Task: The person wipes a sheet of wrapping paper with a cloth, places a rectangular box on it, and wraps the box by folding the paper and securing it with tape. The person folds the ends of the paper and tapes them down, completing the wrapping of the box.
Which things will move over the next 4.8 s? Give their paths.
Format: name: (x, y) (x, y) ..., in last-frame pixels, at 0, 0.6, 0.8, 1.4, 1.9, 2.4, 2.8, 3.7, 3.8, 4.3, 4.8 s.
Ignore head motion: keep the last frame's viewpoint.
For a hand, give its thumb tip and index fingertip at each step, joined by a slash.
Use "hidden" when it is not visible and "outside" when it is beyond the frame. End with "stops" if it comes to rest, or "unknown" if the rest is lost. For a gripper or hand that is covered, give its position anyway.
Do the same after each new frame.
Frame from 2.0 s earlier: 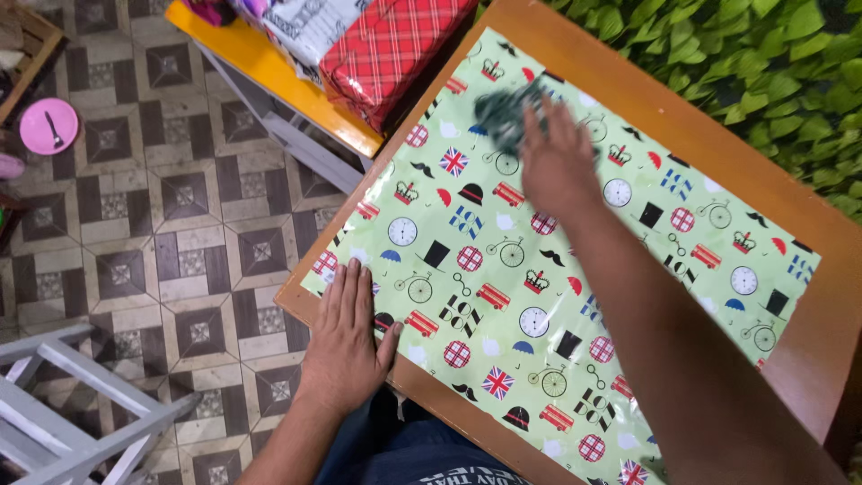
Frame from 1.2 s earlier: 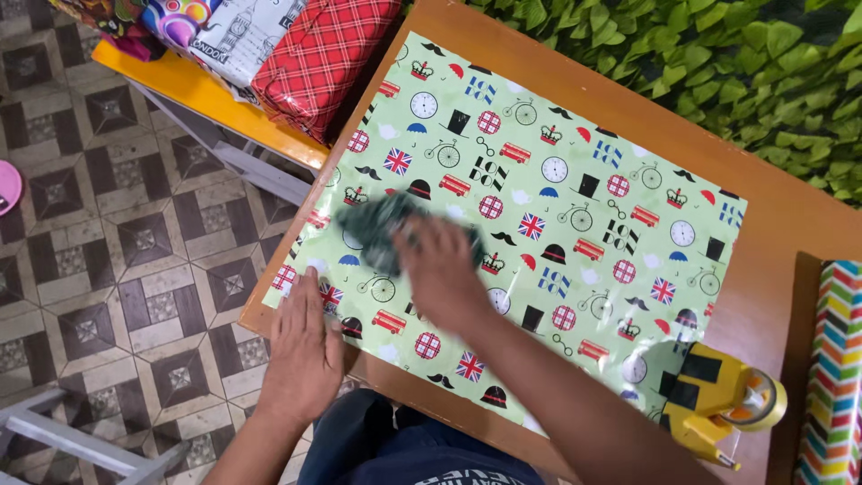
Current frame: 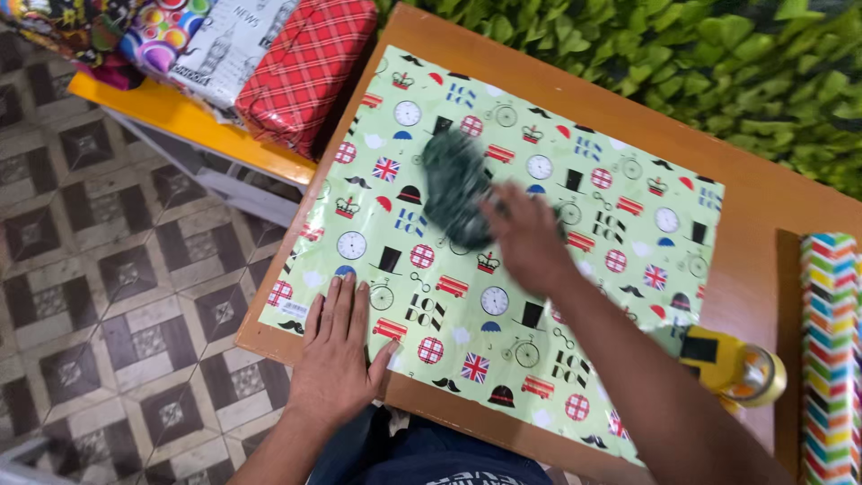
dark green plaid cloth: (469, 191) (551, 145) (553, 158) (494, 369) (542, 367) (576, 212) (672, 167) (608, 341) (614, 375) (607, 398) (681, 264)
left hand: (394, 342)/(357, 285) (397, 339)/(366, 282) (399, 339)/(366, 281) (392, 337)/(357, 280) (396, 335)/(365, 277) (407, 326)/(371, 269) (405, 328)/(371, 269) (404, 322)/(368, 265) (404, 321)/(367, 264) (401, 320)/(361, 263) (405, 326)/(364, 269)
right hand: (505, 232)/(481, 202) (551, 140)/(554, 99) (514, 184)/(517, 150) (452, 407)/(443, 359) (524, 396)/(526, 351) (547, 233)/(555, 196) (644, 176)/(666, 152) (583, 367)/(589, 329) (586, 399)/(593, 360) (588, 422)/(603, 388) (650, 254)/(685, 246)

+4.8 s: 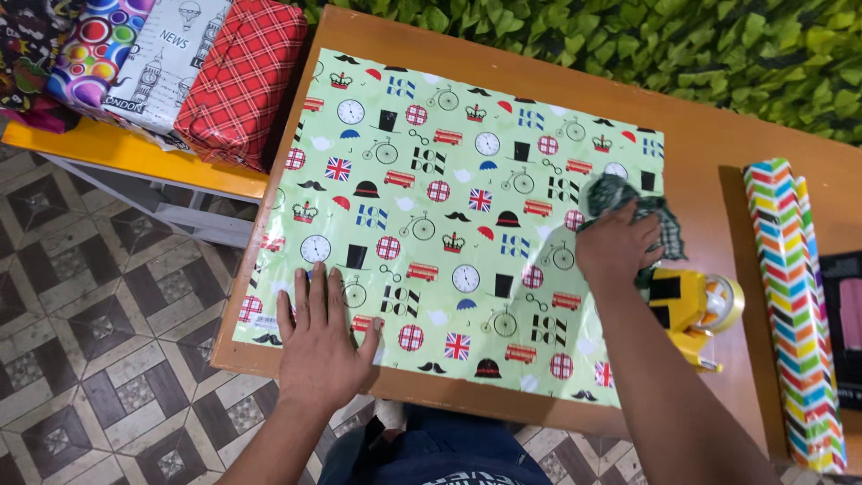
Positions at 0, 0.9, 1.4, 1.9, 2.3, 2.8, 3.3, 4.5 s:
dark green plaid cloth: (633, 218) (681, 155) (788, 320) (735, 351) (759, 370) stops
left hand: (376, 320)/(328, 270) (382, 319)/(336, 269) (371, 321)/(326, 272) (367, 325)/(346, 277) (481, 332)/(481, 300) (767, 266)/(778, 216) outside outside
right hand: (605, 214)/(637, 201) (678, 156)/(701, 146) (825, 326)/(825, 338) (728, 360)/(752, 344) (783, 392)/(794, 387) outside outside outside

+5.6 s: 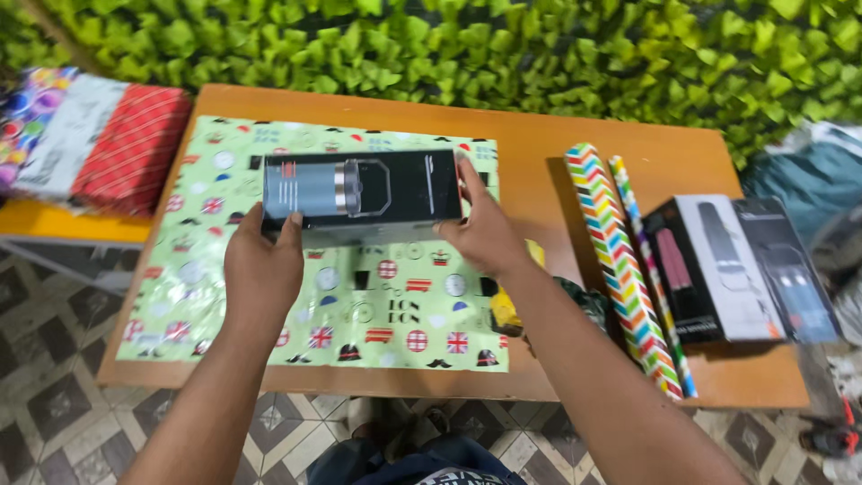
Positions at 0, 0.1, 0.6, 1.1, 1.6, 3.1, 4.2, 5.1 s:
dark green plaid cloth: (586, 307) (586, 307) (586, 307) (569, 316) (433, 287) (353, 159) (187, 236) (115, 298)
black and grey bottle box: (364, 195) (333, 222) (308, 273) (308, 271) (313, 266) (291, 246) (279, 252) (293, 255)
left hand: (297, 220)/(280, 212) (269, 249)/(252, 242) (263, 321)/(196, 270) (269, 334)/(224, 249) (286, 341)/(232, 273) (232, 294)/(224, 282) (247, 322)/(199, 260) (249, 343)/(244, 307)
right hand: (439, 229)/(467, 157) (410, 248)/(431, 175) (396, 293)/(414, 234) (555, 345)/(581, 317) (449, 317)/(464, 298) (379, 181)/(400, 161) (247, 289)/(231, 247) (190, 341)/(168, 296)

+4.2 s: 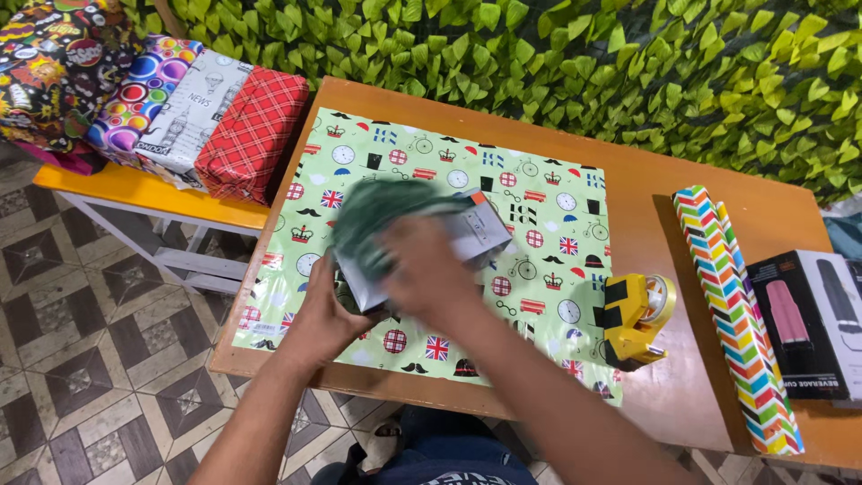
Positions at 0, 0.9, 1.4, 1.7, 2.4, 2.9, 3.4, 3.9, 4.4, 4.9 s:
dark green plaid cloth: (384, 222) (332, 277) (445, 208) (503, 190) (475, 196) (499, 200) (349, 264) (472, 178) (433, 200) (513, 228)
black and grey bottle box: (428, 249) (416, 253) (407, 263) (415, 259) (417, 261) (409, 263) (424, 249) (413, 253) (408, 249) (429, 280)
left hand: (384, 316)/(343, 245) (362, 336)/(358, 298) (387, 327)/(327, 257) (387, 326)/(328, 259) (394, 326)/(334, 258) (358, 288)/(329, 293) (388, 347)/(351, 278) (390, 326)/(337, 263) (391, 325)/(336, 266) (375, 321)/(335, 274)
right hand: (392, 283)/(386, 238) (345, 328)/(333, 279) (460, 251)/(459, 208) (500, 222)/(514, 187) (488, 238)/(485, 197) (501, 240)/(511, 200) (379, 301)/(357, 256) (488, 218)/(484, 179) (459, 234)/(446, 196) (521, 209)/(494, 218)

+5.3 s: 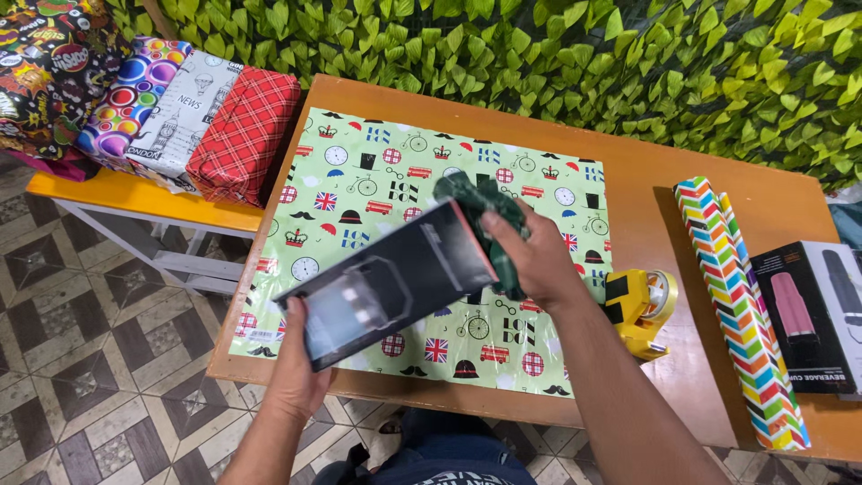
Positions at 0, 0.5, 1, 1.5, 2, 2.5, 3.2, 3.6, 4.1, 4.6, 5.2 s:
green London-print wrapping paper sheet: (434, 242) (434, 242) (434, 242) (434, 242) (434, 242) (434, 242) (434, 242) (434, 242) (432, 256) (438, 267) (306, 212)
dark green plaid cloth: (488, 226) (485, 200) (603, 264) (729, 341) (762, 326) stops
black and grey bottle box: (388, 283) (381, 275) (386, 248) (390, 246) (406, 271) (422, 288) (612, 267) (679, 170) (670, 167) stops
yellow tape dispenser: (638, 313) (638, 313) (638, 313) (638, 313) (650, 303) (683, 308) (705, 289) stops
left hand: (291, 300)/(328, 288) (293, 295)/(325, 285) (305, 292)/(330, 282) (317, 298)/(335, 289) (357, 308)/(339, 307) (390, 335)/(349, 286) (444, 415)/(435, 328) (433, 413)/(425, 345) (437, 401)/(445, 343) (412, 384)/(427, 348) (333, 330)/(340, 319)
right hand: (491, 216)/(482, 220) (490, 203)/(506, 207) (620, 283)/(631, 275) (682, 372)/(711, 356) (624, 328)/(698, 311) (645, 329)/(744, 319) (622, 343)/(696, 295) (647, 203)/(746, 191) (637, 217)/(727, 197) (649, 369)/(641, 332) (518, 247)/(502, 235)

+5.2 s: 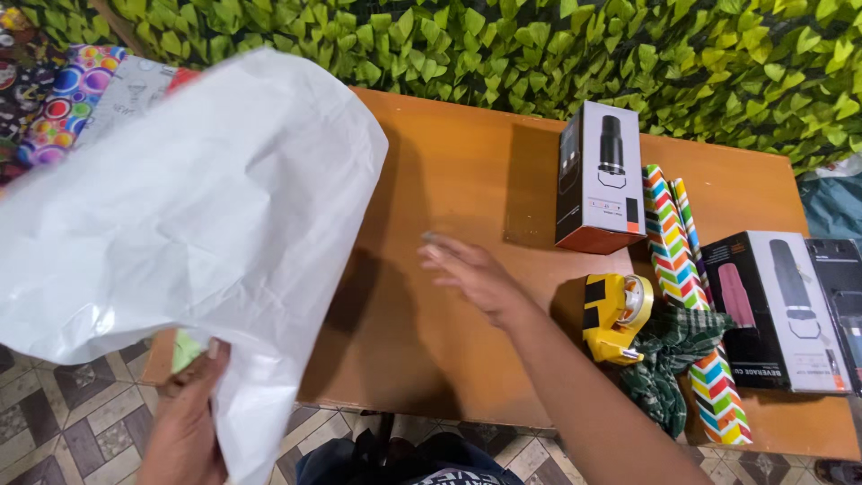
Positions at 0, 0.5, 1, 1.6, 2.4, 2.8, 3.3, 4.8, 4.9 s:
green London-print wrapping paper sheet: (202, 229) (306, 255) (390, 195) (410, 193) (408, 224) (423, 224) (414, 213) (400, 228) (403, 217)
black and grey bottle box: (601, 178) (601, 178) (601, 178) (601, 178) (601, 178) (601, 178) (601, 178) (412, 156) (371, 194)
left hand: (220, 352)/(235, 339) (184, 394)/(221, 364) (196, 218)/(248, 243) (248, 288)/(267, 298) (281, 259)/(265, 254) (299, 253)/(284, 235) (339, 330)/(321, 282) (438, 377)/(441, 327) (436, 375)/(438, 325)
right hand: (440, 255)/(434, 239) (485, 170)/(465, 163) (550, 161)/(554, 179) (573, 195)/(563, 190) (524, 295)/(547, 279) (491, 332)/(518, 295) (496, 320)/(522, 283) (481, 243)/(498, 153) (447, 265)/(446, 183)

